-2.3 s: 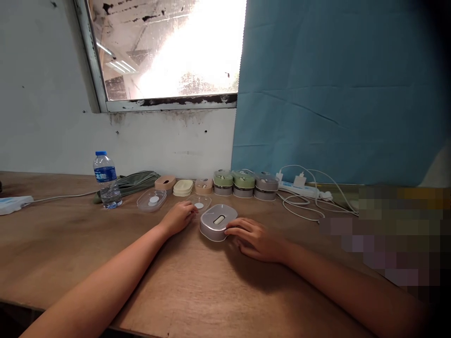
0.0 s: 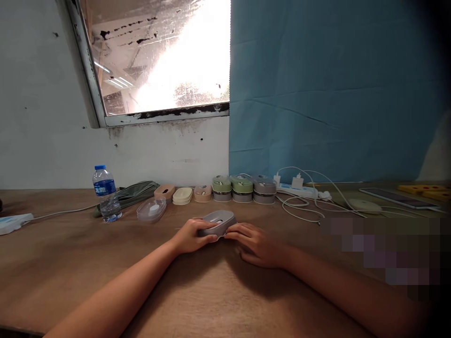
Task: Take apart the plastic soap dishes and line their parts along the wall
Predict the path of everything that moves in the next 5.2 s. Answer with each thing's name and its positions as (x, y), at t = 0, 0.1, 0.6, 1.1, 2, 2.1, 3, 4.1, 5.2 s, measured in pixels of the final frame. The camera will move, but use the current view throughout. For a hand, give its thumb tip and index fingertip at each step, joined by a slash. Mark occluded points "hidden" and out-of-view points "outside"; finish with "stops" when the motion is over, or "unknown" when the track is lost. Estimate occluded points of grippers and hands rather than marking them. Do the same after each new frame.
grey slotted soap dish base: (216, 224) (216, 224) (213, 220) (205, 211) (179, 197) (177, 197) (172, 176) (169, 184) (163, 187)
cream soap dish tray: hidden hidden (215, 236) (215, 238) (214, 237) (214, 237) (216, 237) (218, 236) (186, 185)
left hand: (217, 238)/(223, 225) (216, 236)/(221, 225) (208, 227)/(213, 218) (199, 211)/(204, 211) (184, 209)/(186, 201) (182, 208)/(183, 200) (179, 185)/(179, 181) (182, 188)/(177, 181) (185, 193)/(186, 192)
right hand: (241, 248)/(225, 239) (241, 248)/(225, 239) (240, 251)/(225, 247) (240, 249)/(226, 244) (240, 248)/(226, 245) (240, 248)/(226, 245) (239, 249)/(228, 245) (239, 248)/(229, 245) (238, 253)/(230, 250)

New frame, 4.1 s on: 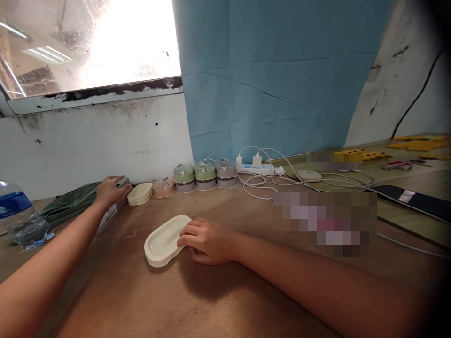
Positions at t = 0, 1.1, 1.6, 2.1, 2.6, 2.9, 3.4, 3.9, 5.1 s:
grey slotted soap dish base: (120, 183) (112, 188) stops
cream soap dish tray: (168, 240) (140, 181) (138, 185) (136, 189) stops
clear soap dish lid: (163, 183) (163, 183) (164, 183) (164, 202) (161, 211) (158, 221) (150, 223) (105, 196) (64, 228)
pink slotted soap dish base: (163, 190) (163, 190) (165, 188) (166, 210) (175, 230) (179, 236) (177, 233) (175, 234) (173, 235)
left hand: (132, 186)/(126, 179) (139, 191)/(141, 190) (159, 193)/(159, 179) (168, 214)/(162, 207) (160, 216)/(151, 215) (140, 208)/(143, 209) (150, 236)/(153, 234) (116, 209)/(122, 205) (131, 224)/(136, 211)
right hand: (192, 248)/(181, 247) (188, 257)/(179, 255) (189, 256)/(179, 254) (193, 247)/(180, 244) (196, 242)/(180, 238) stops

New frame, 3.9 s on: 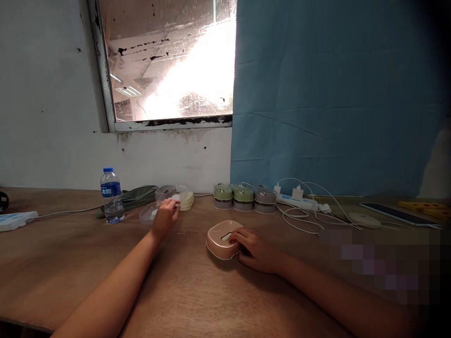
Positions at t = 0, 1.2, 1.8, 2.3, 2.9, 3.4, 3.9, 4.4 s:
clear soap dish lid: (177, 195) (153, 211) stops
pink slotted soap dish base: (225, 238) (225, 238) (219, 232) (196, 218) (177, 216) stops
left hand: (179, 207)/(181, 205) (191, 221)/(195, 212) (215, 247)/(217, 236) (203, 228)/(202, 224) (175, 225)/(181, 222) (183, 225)/(189, 217) (220, 255)/(225, 251) unknown
right hand: (243, 253)/(230, 245) (242, 253)/(229, 244) (243, 252)/(229, 240) (241, 252)/(227, 247) (240, 252)/(226, 245) (241, 253)/(225, 245) (242, 250)/(230, 241) (242, 252)/(238, 251)

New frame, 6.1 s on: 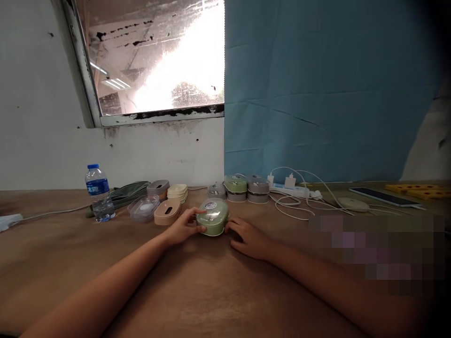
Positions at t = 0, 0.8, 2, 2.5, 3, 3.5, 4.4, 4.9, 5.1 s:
clear soap dish lid: (213, 208) (210, 219) (202, 211) (199, 205) (158, 185) (143, 203) stops
green slotted soap dish base: (213, 220) (207, 230) (214, 236) (214, 237) (214, 236) (217, 235) (222, 231) (215, 221) (205, 211)
left hand: (206, 230)/(206, 215) (205, 223)/(208, 213) (196, 229)/(205, 216) (194, 221)/(195, 222) (158, 197)/(159, 194) (138, 207)/(139, 206) (222, 254)/(227, 238) (216, 226)/(213, 232) (205, 215)/(205, 215)
right hand: (234, 240)/(227, 236) (232, 245)/(216, 239) (235, 245)/(223, 239) (236, 244)/(223, 238) (236, 244)/(222, 238) (235, 244)/(224, 238) (236, 237)/(223, 232) (235, 239)/(224, 235) (234, 241)/(224, 241)

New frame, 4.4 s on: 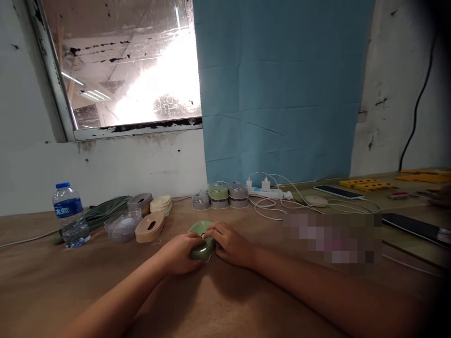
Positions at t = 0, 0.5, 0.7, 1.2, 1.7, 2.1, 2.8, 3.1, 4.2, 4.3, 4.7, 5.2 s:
green slotted soap dish base: (202, 241) (195, 231) (186, 222) (154, 213) (152, 219) (153, 218) (154, 219) (154, 218) (149, 221) stops
cream soap dish tray: hidden (199, 250) (197, 244) (197, 244) (196, 245) (197, 244) (196, 244) (197, 244) (197, 238) (198, 237) (197, 227) (164, 191)
left hand: (205, 264)/(209, 247) (197, 237)/(196, 243) (186, 226)/(187, 226) (157, 222)/(161, 218) (157, 226)/(159, 220) (156, 223)/(157, 216) (157, 228)/(160, 221) (158, 229)/(159, 221) (189, 251)/(194, 241) (200, 259)/(207, 248) (189, 243)/(198, 240) (162, 197)/(165, 197)
right hand: (218, 245)/(206, 242) (217, 247)/(206, 245) (216, 249)/(207, 250) (215, 250)/(206, 251) (214, 250)/(206, 251) (215, 250)/(206, 251) (214, 250)/(206, 251) (215, 250)/(206, 252) (216, 249)/(204, 245) (216, 249)/(203, 244) (214, 257)/(205, 256) (212, 260)/(207, 261)

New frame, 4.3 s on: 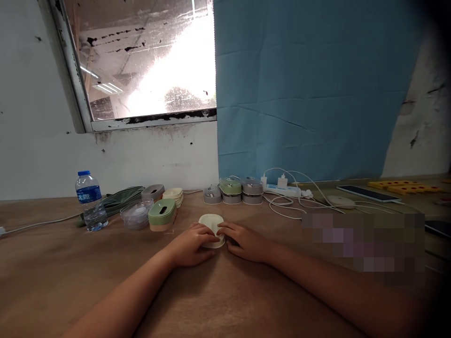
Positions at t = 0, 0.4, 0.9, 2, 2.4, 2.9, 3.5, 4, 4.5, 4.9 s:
cream soap dish tray: (212, 230) (211, 220) (177, 183) (171, 192) stops
clear soap dish lid: (212, 192) (212, 192) (212, 192) (212, 192) (213, 193) (212, 220) (209, 221) (196, 222) (195, 219) (148, 185)
grey slotted soap dish base: (212, 197) (212, 197) (212, 197) (212, 197) (214, 199) (212, 228) (208, 235) (214, 238) stops
left hand: (214, 252)/(221, 241) (203, 236)/(211, 233) (175, 189)/(177, 189) (197, 193)/(195, 186) (217, 206)/(215, 195) (212, 239)/(204, 227) (206, 232)/(195, 224) (188, 216)/(195, 217) (192, 229)/(195, 228) (149, 195)/(150, 193)
right hand: (230, 243)/(217, 237) (228, 251)/(219, 249) (226, 254)/(221, 254) (228, 252)/(220, 252) (227, 252)/(220, 251) (228, 260)/(223, 261) (228, 251)/(218, 248) (227, 256)/(214, 255) stops

